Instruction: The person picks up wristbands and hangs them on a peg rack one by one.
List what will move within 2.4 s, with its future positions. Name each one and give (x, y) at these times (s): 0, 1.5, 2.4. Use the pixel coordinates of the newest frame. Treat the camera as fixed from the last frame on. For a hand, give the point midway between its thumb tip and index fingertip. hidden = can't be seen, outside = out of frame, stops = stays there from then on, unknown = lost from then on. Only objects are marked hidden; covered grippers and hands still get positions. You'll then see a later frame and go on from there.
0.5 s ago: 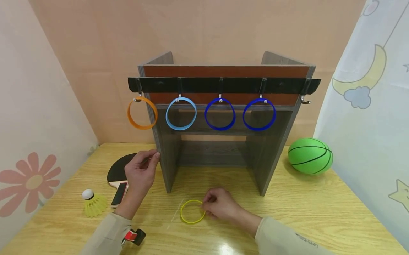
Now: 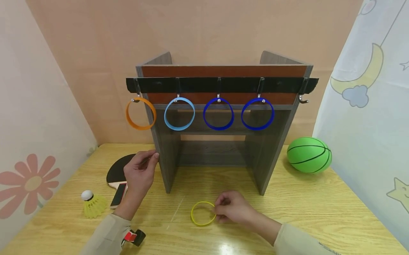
yellow wristband: (204, 213) (290, 131) (301, 112)
right hand: (217, 213) (312, 148) (319, 128)

